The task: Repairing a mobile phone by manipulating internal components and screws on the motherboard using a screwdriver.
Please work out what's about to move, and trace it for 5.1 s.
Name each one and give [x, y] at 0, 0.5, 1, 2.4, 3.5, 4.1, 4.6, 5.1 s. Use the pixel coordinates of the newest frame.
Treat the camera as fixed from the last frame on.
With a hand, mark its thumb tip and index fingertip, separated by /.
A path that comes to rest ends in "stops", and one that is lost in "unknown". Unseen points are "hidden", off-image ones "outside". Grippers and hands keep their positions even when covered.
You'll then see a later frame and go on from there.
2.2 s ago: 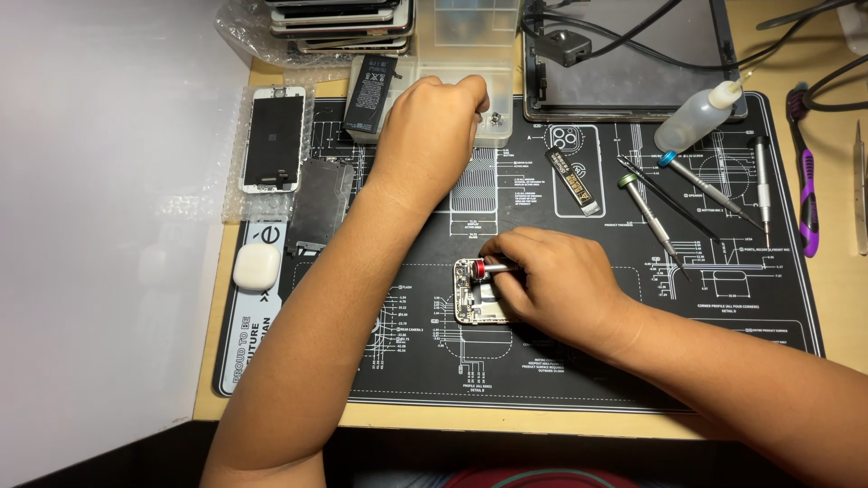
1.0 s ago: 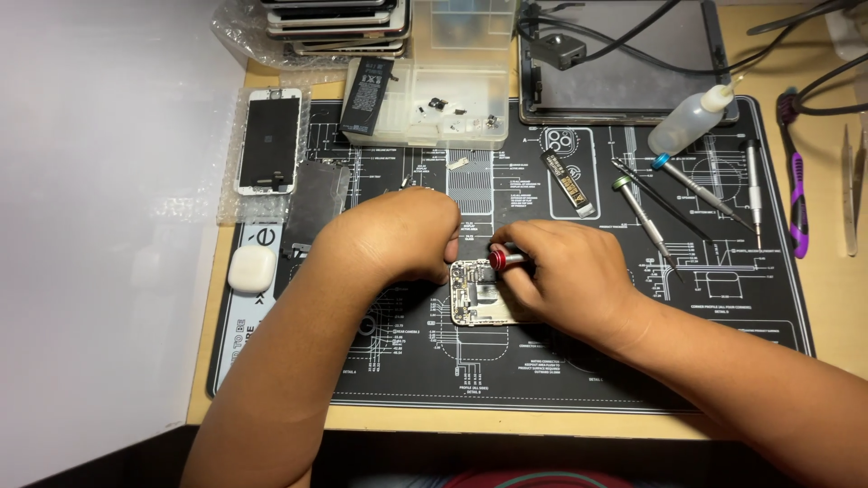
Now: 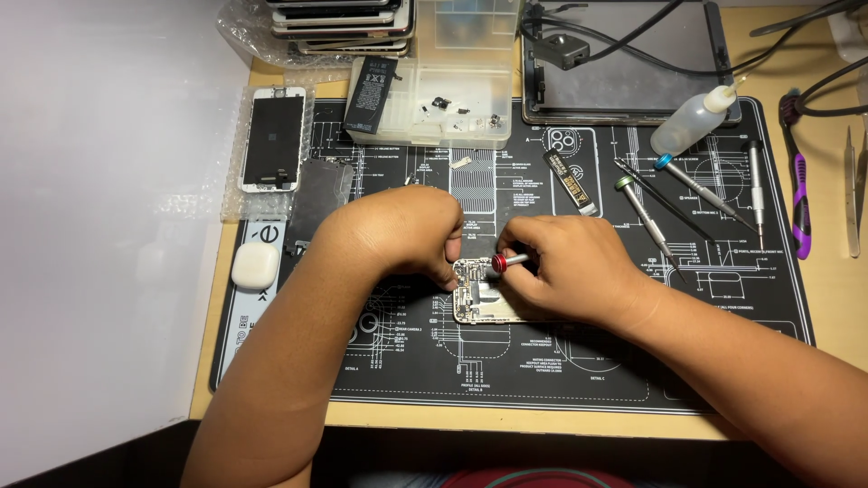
red-capped silver screwdriver: [515, 260] [514, 258] [511, 257] [534, 222] [553, 213] stops
opened phone chassis with motherboard: [506, 291] [506, 292] [505, 293] [499, 264] [496, 226] stops
left hand: [445, 291]/[440, 267] [455, 246]/[439, 249] [453, 264]/[439, 264] [467, 203]/[458, 211] [475, 174]/[475, 169] [472, 189]/[466, 176] [470, 186]/[469, 175] [469, 192]/[468, 157]
right hand: [500, 257]/[517, 256] [501, 255]/[523, 256] [507, 263]/[516, 253] [524, 229]/[514, 227] [528, 217]/[521, 215] [531, 214]/[524, 212] stops

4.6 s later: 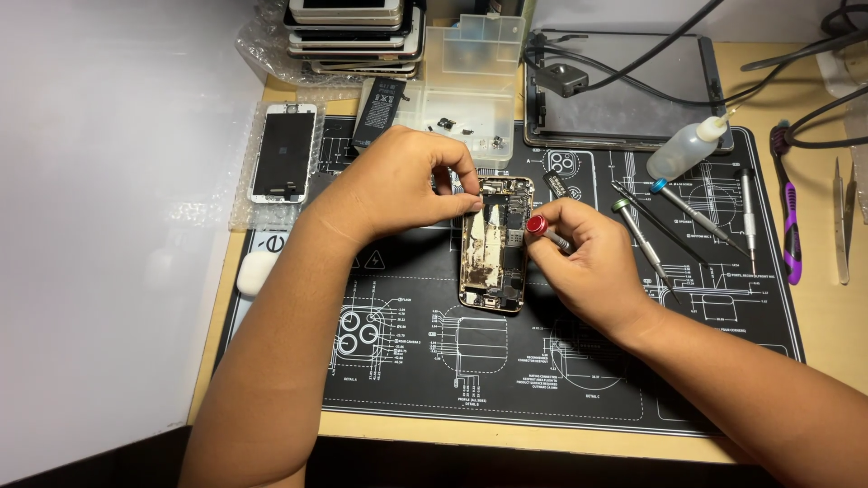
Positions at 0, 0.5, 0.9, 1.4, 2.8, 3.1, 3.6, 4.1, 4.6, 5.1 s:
red-capped silver screwdriver: [551, 235] [551, 233] [552, 232] [534, 243] [520, 299] [519, 302] [520, 289] [519, 293] [520, 292] [522, 287]
opened phone chassis with motherboard: [496, 244] [496, 244] [495, 244] [492, 279] [474, 304] [477, 304] [474, 307] [472, 309] [474, 303] [478, 297]
left hand: [473, 205]/[471, 194] [471, 210]/[471, 177] [471, 220]/[480, 173] [471, 246]/[476, 223] [445, 284]/[431, 264] [446, 285]/[432, 264] [443, 290]/[429, 270] [445, 291]/[431, 272] [447, 275]/[436, 262] [457, 266]/[444, 253]
right hand: [528, 233]/[522, 233] [533, 230]/[525, 230] [536, 226]/[527, 229] [520, 243]/[508, 246] [532, 305]/[524, 293] [538, 308]/[533, 296] [530, 306]/[529, 300] [530, 312]/[532, 298] [531, 304]/[530, 297] [532, 298]/[532, 291]

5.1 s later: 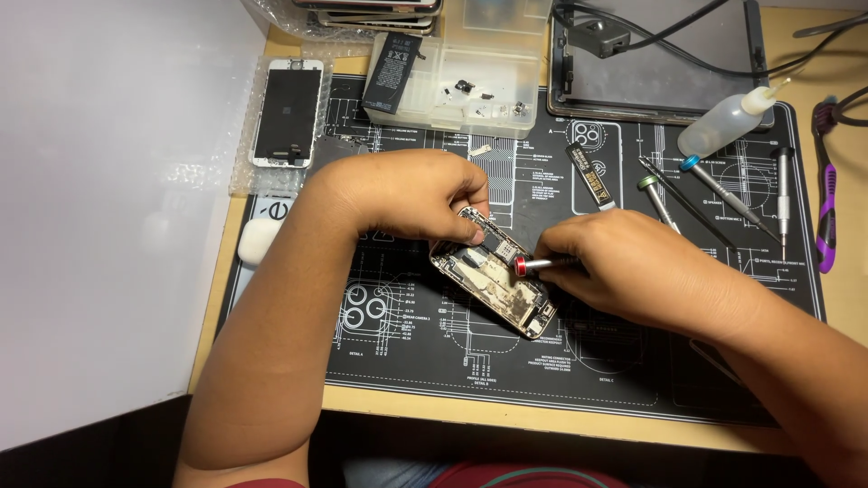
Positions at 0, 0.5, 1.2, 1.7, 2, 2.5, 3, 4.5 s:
opened phone chassis with motherboard: [494, 274] [497, 274] [490, 278] [495, 289] [500, 296] stops
left hand: [474, 240]/[459, 226] [486, 242]/[479, 226] [470, 246]/[463, 229] [462, 256]/[450, 244] [462, 277]/[462, 250] [490, 278]/[493, 265] [489, 267]/[494, 261] [486, 278]/[479, 261]
right hand: [550, 276]/[550, 269] [538, 280]/[560, 275] [551, 280]/[548, 271] [543, 272]/[544, 268] [545, 275]/[543, 271] [551, 263]/[548, 264] [551, 263]/[547, 262] [537, 292]/[556, 262]

